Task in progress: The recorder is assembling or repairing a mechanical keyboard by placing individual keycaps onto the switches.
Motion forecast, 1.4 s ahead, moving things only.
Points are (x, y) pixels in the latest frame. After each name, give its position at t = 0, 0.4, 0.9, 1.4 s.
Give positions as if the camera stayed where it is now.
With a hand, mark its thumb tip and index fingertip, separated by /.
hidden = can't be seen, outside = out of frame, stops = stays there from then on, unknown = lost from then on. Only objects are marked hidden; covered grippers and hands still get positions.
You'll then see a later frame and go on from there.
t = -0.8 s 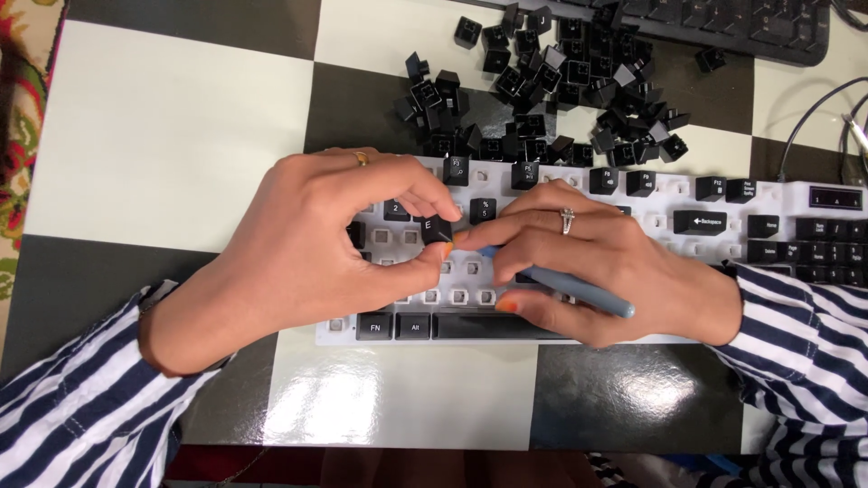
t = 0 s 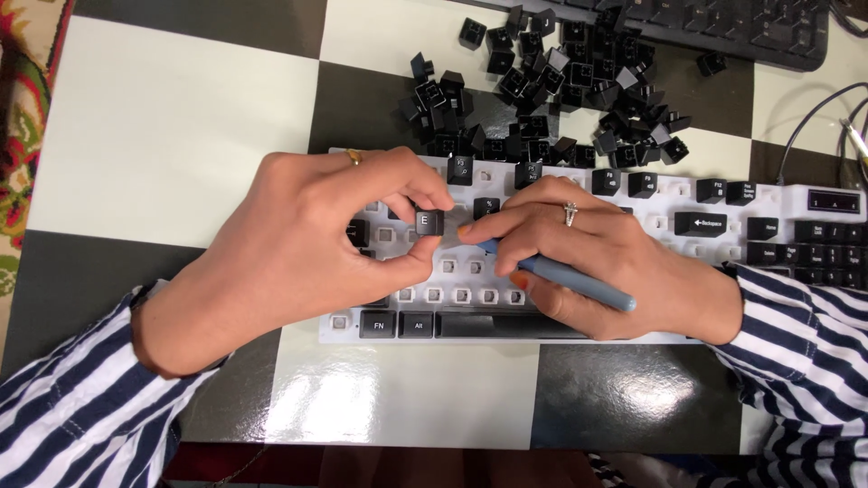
blue-handled brush: (545, 268) (543, 269) (627, 241) (552, 267)
right hand: (527, 284)/(513, 274) (529, 285)/(508, 273) (594, 276)/(590, 229) (514, 304)/(513, 271)

